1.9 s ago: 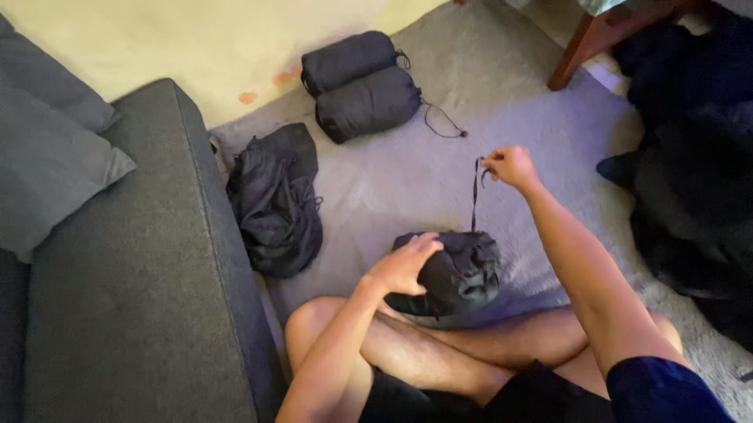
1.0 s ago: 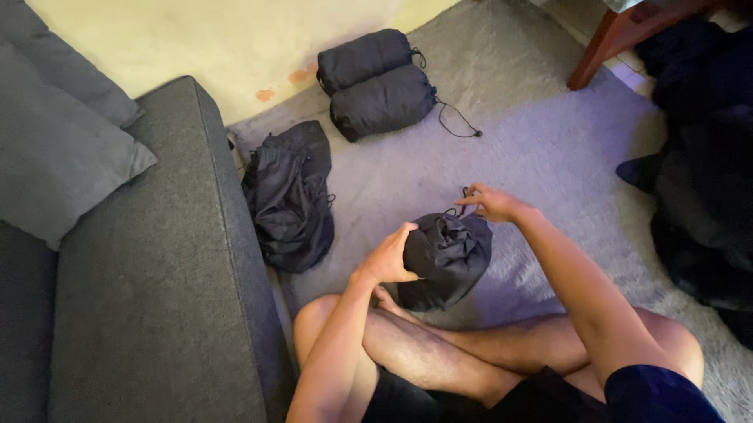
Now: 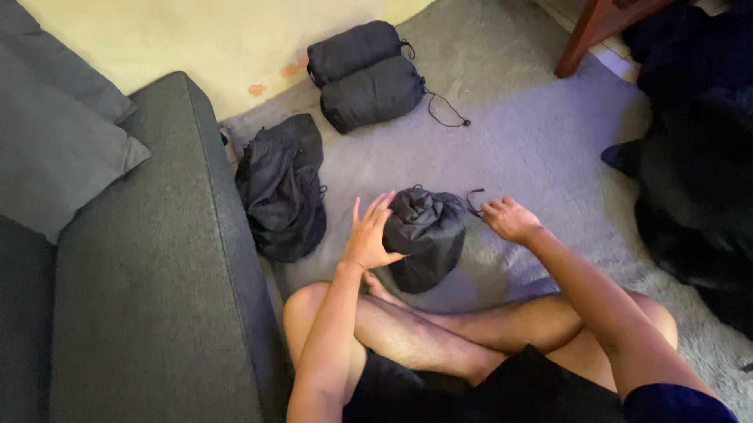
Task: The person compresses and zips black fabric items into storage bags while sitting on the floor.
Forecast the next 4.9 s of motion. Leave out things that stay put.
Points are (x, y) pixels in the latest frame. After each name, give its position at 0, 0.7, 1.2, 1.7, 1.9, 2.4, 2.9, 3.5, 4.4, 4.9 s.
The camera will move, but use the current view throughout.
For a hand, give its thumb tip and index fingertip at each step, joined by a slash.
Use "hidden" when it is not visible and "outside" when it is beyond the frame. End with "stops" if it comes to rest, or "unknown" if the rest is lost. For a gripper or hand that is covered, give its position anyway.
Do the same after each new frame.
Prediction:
rolled black sleeping bag: (424, 239) (425, 230) (421, 221) (423, 216) (417, 215) (447, 200) (456, 218) (455, 219) (460, 224) (460, 231)
left hand: (402, 255)/(394, 215) (410, 250)/(392, 210) (417, 243)/(390, 204) (421, 239)/(389, 202) (417, 239)/(379, 199) (424, 214)/(406, 235) (441, 247)/(414, 197) (446, 255)/(428, 213) (437, 240)/(429, 239) (419, 209)/(417, 211)
right hand: (486, 221)/(486, 219) (459, 255)/(459, 251) (448, 237)/(446, 233) (424, 251)/(430, 252) (418, 253)/(419, 255) (429, 236)/(434, 243) (449, 260)/(452, 266) (465, 248)/(465, 246) (475, 254)/(473, 236) (475, 266)/(470, 253)

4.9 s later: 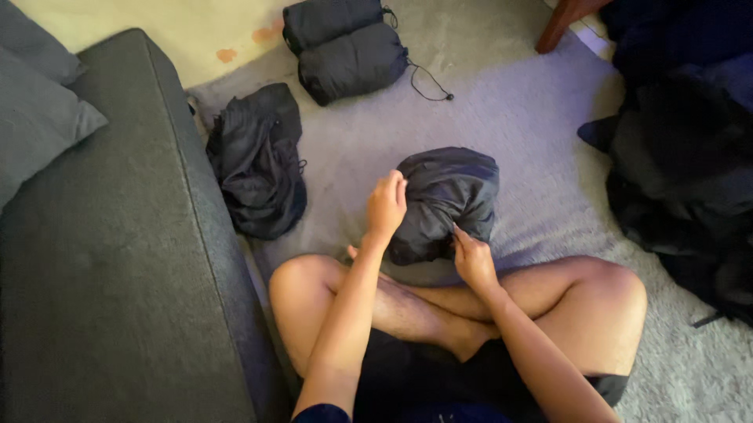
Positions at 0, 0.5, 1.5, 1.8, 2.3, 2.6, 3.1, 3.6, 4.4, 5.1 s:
left hand: (404, 181)/(401, 183) (407, 148)/(406, 149) (462, 192)/(461, 194) (441, 179)/(445, 188) (460, 199)/(458, 194) (457, 197)/(453, 195) (453, 199)/(454, 191) (454, 199)/(456, 185) (452, 197)/(458, 183) (457, 212)/(463, 206)
right hand: (456, 239)/(452, 227) (446, 248)/(442, 244) (446, 248)/(445, 247) (448, 237)/(456, 229) (457, 232)/(455, 221) (467, 259)/(460, 257) (461, 263)/(463, 261) (449, 244)/(452, 231) (459, 232)/(454, 225) (468, 215)/(460, 216)

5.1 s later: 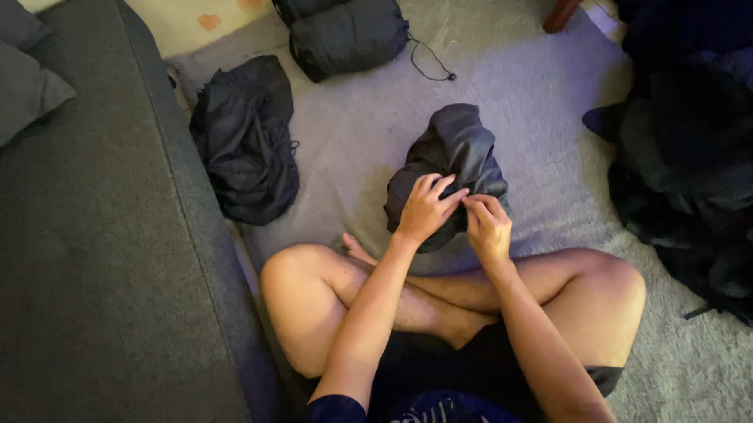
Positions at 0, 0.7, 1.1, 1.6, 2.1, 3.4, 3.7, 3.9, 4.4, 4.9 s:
left hand: (459, 198)/(466, 192) (449, 195)/(455, 191) (463, 201)/(460, 198) (459, 194)/(455, 195) (445, 177)/(438, 186) (457, 194)/(456, 197) stops
right hand: (471, 202)/(462, 203) (458, 205)/(459, 202) (464, 203)/(464, 197) (463, 205)/(465, 197) (471, 225)/(469, 223) (467, 212)/(475, 205) (466, 209)/(465, 208) (477, 205)/(481, 198) (468, 221)/(478, 222) (470, 193)/(477, 193)

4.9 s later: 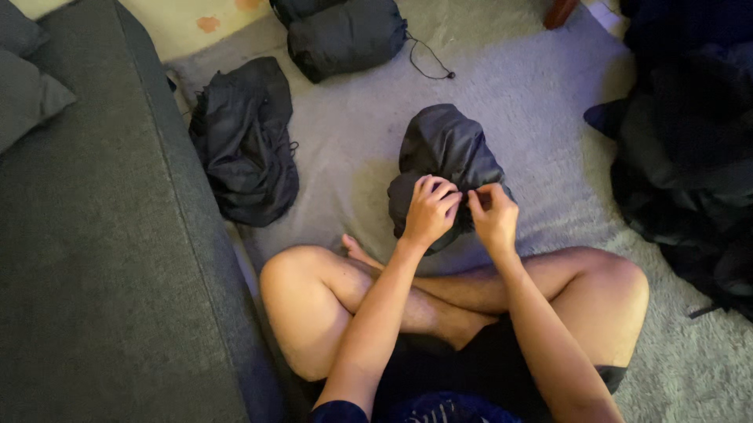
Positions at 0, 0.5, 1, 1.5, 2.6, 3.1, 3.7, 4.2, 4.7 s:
rolled black sleeping bag: (449, 175) (450, 174) (449, 177) (446, 177) (452, 207) (432, 187) stops
left hand: (458, 196)/(462, 197) (458, 196)/(461, 196) (464, 205)/(465, 206) (448, 201)/(443, 204) (444, 233)/(452, 183) (434, 201)/(412, 151) (438, 199)/(375, 163) (433, 197)/(373, 157) (424, 195)/(395, 179)
right hand: (472, 192)/(478, 192) (461, 202)/(463, 193) (469, 204)/(467, 203) (476, 207)/(480, 193) (441, 164)/(462, 173) (460, 167)/(455, 154) (463, 166)/(458, 161) (461, 156)/(454, 170) (442, 157)/(448, 167)

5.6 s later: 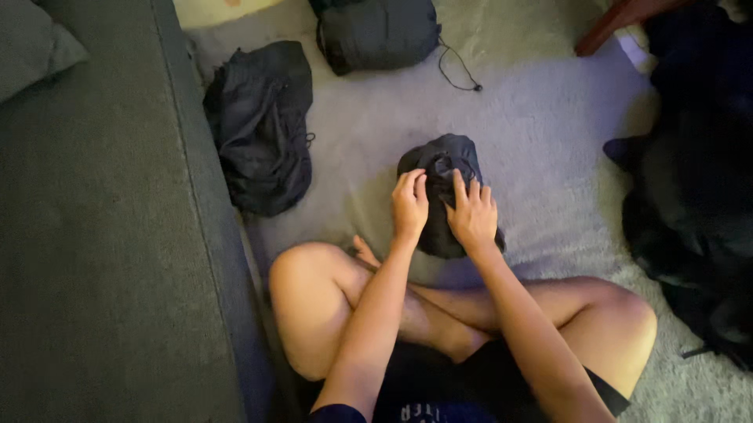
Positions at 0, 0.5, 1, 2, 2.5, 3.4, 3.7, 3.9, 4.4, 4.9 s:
left hand: (422, 174)/(424, 170) (438, 178)/(430, 180) (441, 196)/(437, 193) (450, 207)/(448, 195) (455, 207)/(449, 193) (470, 208)/(468, 200) (453, 199)/(453, 200) (441, 195)/(444, 187) (434, 183)/(410, 162) (445, 186)/(422, 165)
right hand: (443, 203)/(458, 171) (447, 209)/(443, 196) (446, 199)/(449, 196) (454, 194)/(479, 177) (455, 197)/(476, 186) (485, 198)/(492, 202) (468, 200)/(482, 193) (469, 189)/(490, 194) (462, 188)/(489, 172) (456, 185)/(480, 160)

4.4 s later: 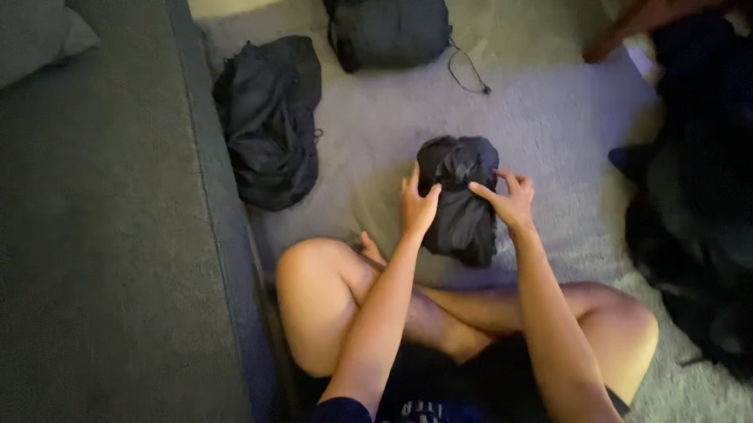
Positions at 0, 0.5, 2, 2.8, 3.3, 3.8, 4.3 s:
empty black drawstring storage bag: (266, 130) (266, 130) (259, 127) (304, 131) (418, 156) (390, 158) (419, 160)
left hand: (439, 183)/(417, 161) (451, 187)/(429, 164) (288, 159)/(273, 136) (318, 156)/(306, 114) (409, 172)/(402, 168) (403, 147)/(383, 115) (408, 154)/(405, 145)
right hand: (468, 189)/(494, 175) (461, 187)/(486, 163) (302, 176)/(290, 150) (346, 126)/(345, 119) (470, 90)/(467, 93) (404, 201)/(407, 154) (448, 153)/(457, 121)

